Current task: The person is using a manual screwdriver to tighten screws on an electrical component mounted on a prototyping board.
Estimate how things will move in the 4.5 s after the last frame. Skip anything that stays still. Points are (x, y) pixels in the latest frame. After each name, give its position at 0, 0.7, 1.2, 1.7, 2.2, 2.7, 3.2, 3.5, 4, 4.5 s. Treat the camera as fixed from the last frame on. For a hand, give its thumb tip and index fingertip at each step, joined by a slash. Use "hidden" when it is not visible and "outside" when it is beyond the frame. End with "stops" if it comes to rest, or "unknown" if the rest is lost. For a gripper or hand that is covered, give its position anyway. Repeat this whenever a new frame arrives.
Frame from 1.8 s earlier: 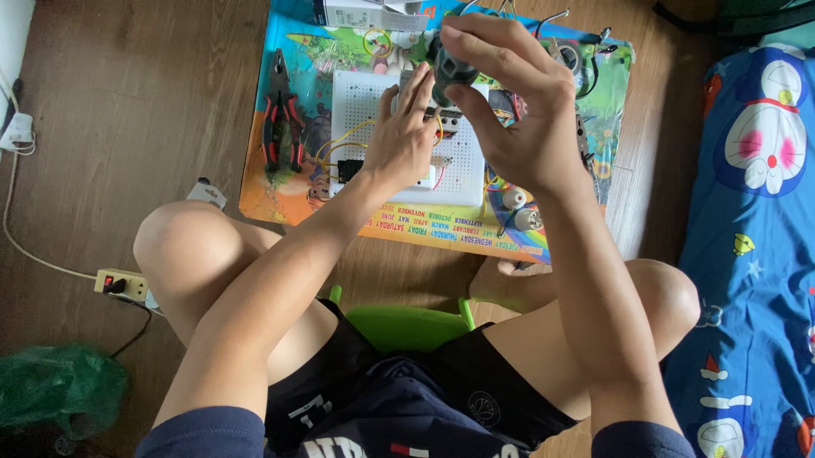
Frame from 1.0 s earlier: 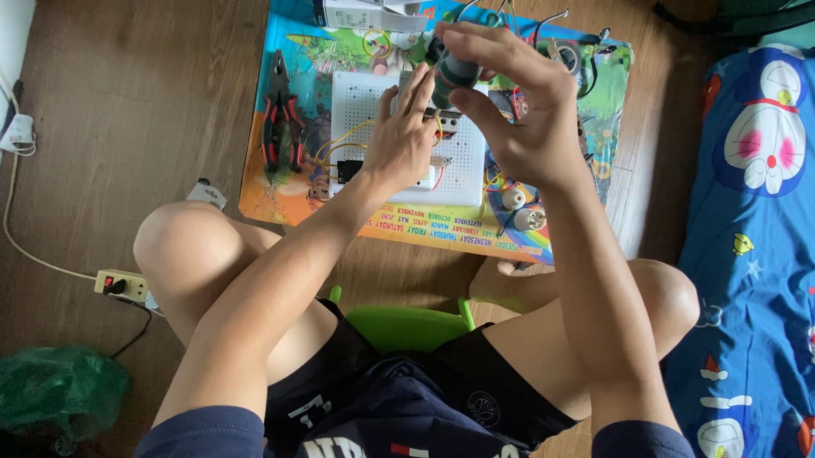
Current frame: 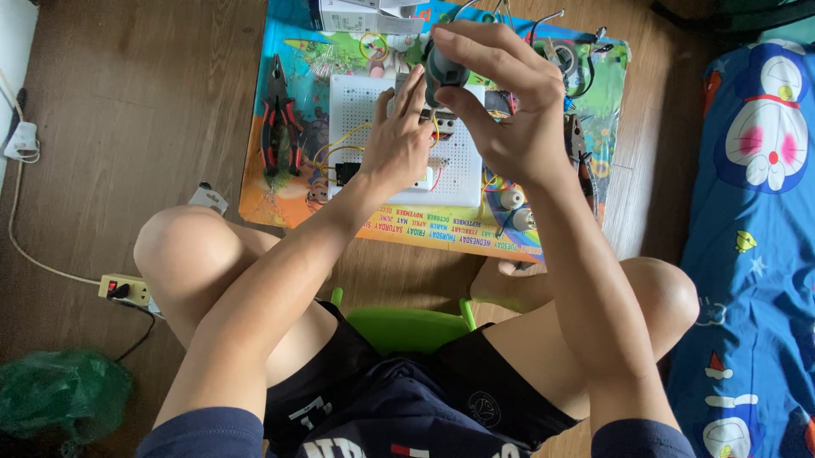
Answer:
left hand: (427, 134)/(420, 137) (426, 135)/(425, 126) (424, 135)/(421, 136) (425, 136)/(419, 133) (424, 136)/(415, 139) (427, 134)/(416, 139) (423, 138)/(415, 142) (427, 136)/(432, 120) (426, 135)/(419, 135) (431, 134)/(438, 94)
right hand: (434, 84)/(436, 41) (439, 82)/(431, 41) (425, 75)/(438, 38) (437, 86)/(431, 49) (434, 66)/(442, 39) (447, 78)/(446, 54) (436, 71)/(445, 39) (426, 74)/(432, 26) (432, 79)/(431, 31) (431, 79)/(428, 36)

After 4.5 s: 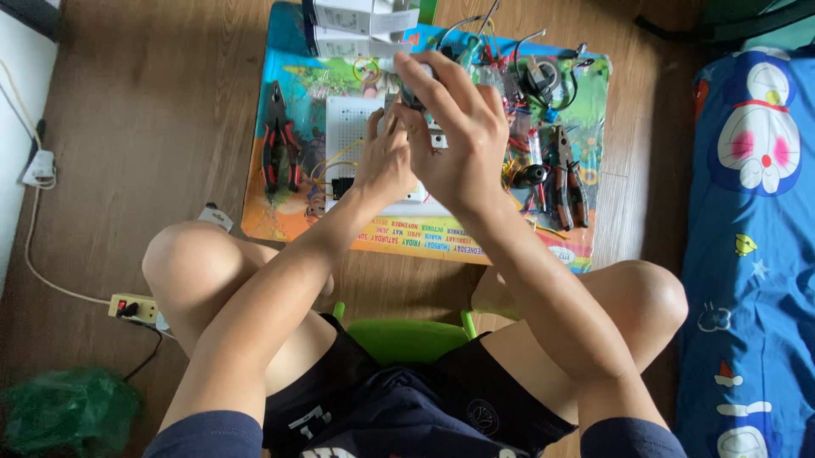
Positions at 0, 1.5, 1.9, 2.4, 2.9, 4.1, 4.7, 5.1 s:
left hand: (420, 149)/(425, 111) (418, 151)/(412, 145) (416, 150)/(415, 145) (414, 149)/(427, 122) (414, 152)/(418, 137) (413, 151)/(419, 136) (420, 152)/(409, 149) (402, 131)/(398, 121)
right hand: (408, 97)/(401, 60) (406, 97)/(396, 62) (405, 96)/(394, 59) (402, 97)/(397, 60) (400, 99)/(389, 64) (398, 96)/(389, 65) (401, 95)/(385, 67) (410, 81)/(393, 51)

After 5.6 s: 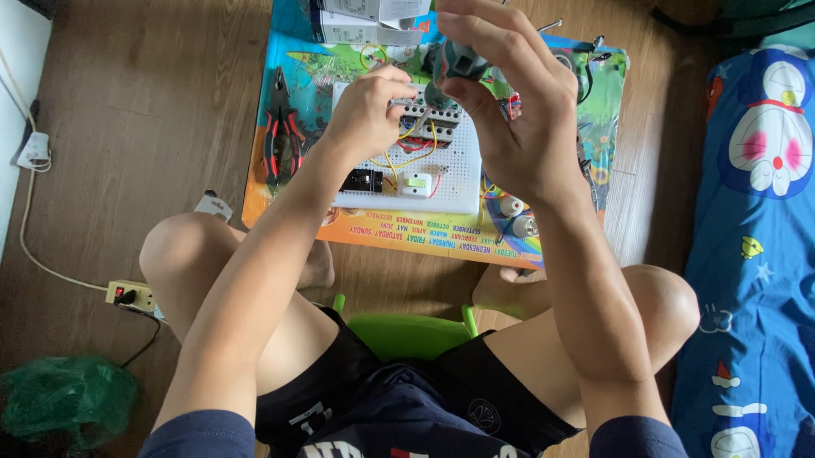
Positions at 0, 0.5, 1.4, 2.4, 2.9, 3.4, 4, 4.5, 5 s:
green and gray screwdriver: (452, 67) (458, 67) (413, 75) (379, 107) (379, 97) (402, 92) (402, 86) (412, 60) (413, 76)
left hand: (393, 105)/(415, 94) (347, 123)/(371, 95) (351, 136)/(357, 138) (372, 138)/(377, 152) (379, 132)/(379, 146) (385, 134)/(401, 124) (387, 130)/(402, 77) (415, 76)/(416, 7) (465, 94)/(435, 41)
right hand: (444, 68)/(444, 27) (446, 71)/(444, 27) (408, 83)/(404, 40) (370, 118)/(373, 67) (389, 102)/(370, 56) (369, 106)/(406, 65) (401, 96)/(395, 51) (421, 69)/(416, 49) (433, 152)/(439, 141)

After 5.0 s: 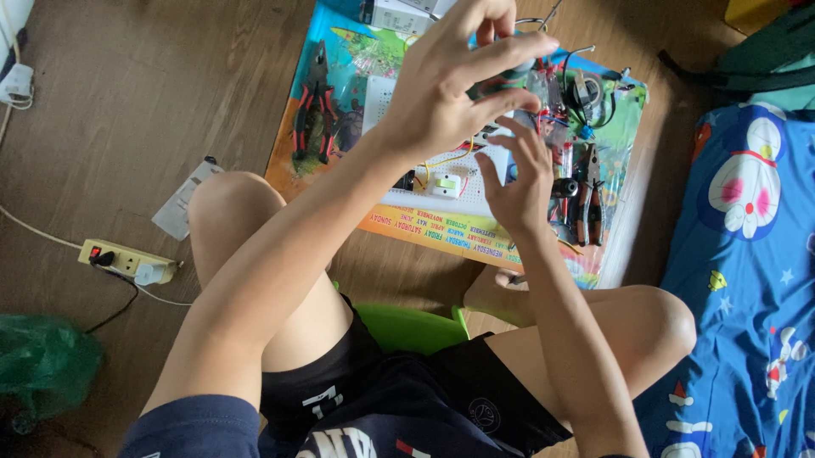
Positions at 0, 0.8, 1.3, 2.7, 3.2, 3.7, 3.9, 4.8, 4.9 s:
left hand: (546, 99)/(544, 43) (534, 71)/(559, 37) (525, 78)/(535, 34) (524, 77)/(543, 41) (506, 78)/(547, 34) (537, 98)/(537, 40) (513, 75)/(546, 29) (502, 62)/(534, 12) (520, 64)/(538, 21)
right hand: (480, 151)/(489, 141) (452, 149)/(453, 139) (444, 145)/(444, 136) (446, 144)/(446, 136) (448, 143)/(450, 120) (444, 140)/(446, 144) (448, 143)/(448, 126) stops

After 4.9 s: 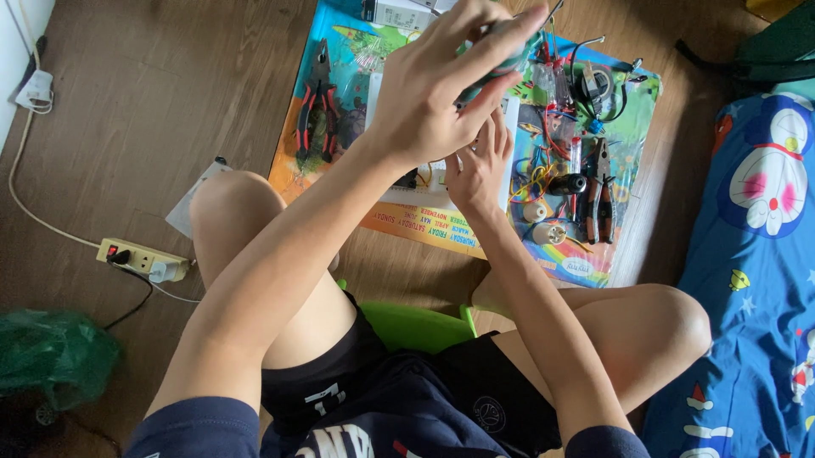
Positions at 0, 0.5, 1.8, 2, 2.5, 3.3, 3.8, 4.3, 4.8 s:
green and gray screwdriver: (499, 61) (484, 54) (473, 66) (472, 65) (478, 64) (481, 62) (481, 68) (482, 67) (474, 53)
left hand: (518, 59)/(532, 13) (500, 59)/(529, 17) (489, 61)/(522, 11) (488, 60)/(520, 11) (493, 58)/(520, 17) (492, 61)/(529, 8) (502, 70)/(531, 22) (504, 71)/(533, 18) (503, 47)/(516, 3)
right hand: (452, 141)/(453, 124) (449, 137)/(446, 129) (454, 123)/(478, 95) (451, 124)/(468, 95) (452, 129)/(455, 101) (450, 131)/(456, 102) (451, 131)/(454, 104) (453, 129)/(454, 106) (442, 124)/(452, 99)

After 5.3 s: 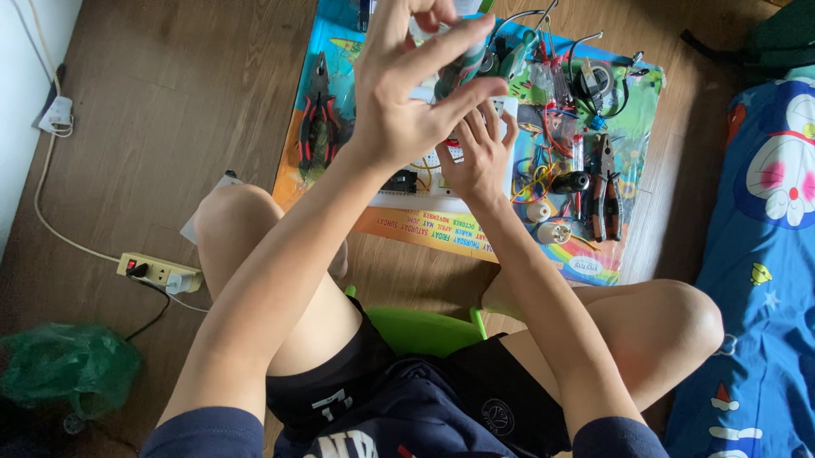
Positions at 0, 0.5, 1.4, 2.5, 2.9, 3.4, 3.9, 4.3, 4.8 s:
green and gray screwdriver: (463, 59) (465, 42) (470, 39) (474, 45) (475, 51) (475, 53) (474, 47) (477, 56) (473, 50)
left hand: (510, 81)/(488, 20) (472, 53)/(483, 2) (462, 48)/outside (460, 52)/(495, 9) (497, 53)/(500, 22) (462, 57)/(501, 33) (478, 48)/(496, 19) (481, 71)/(502, 27) (463, 49)/(498, 16)

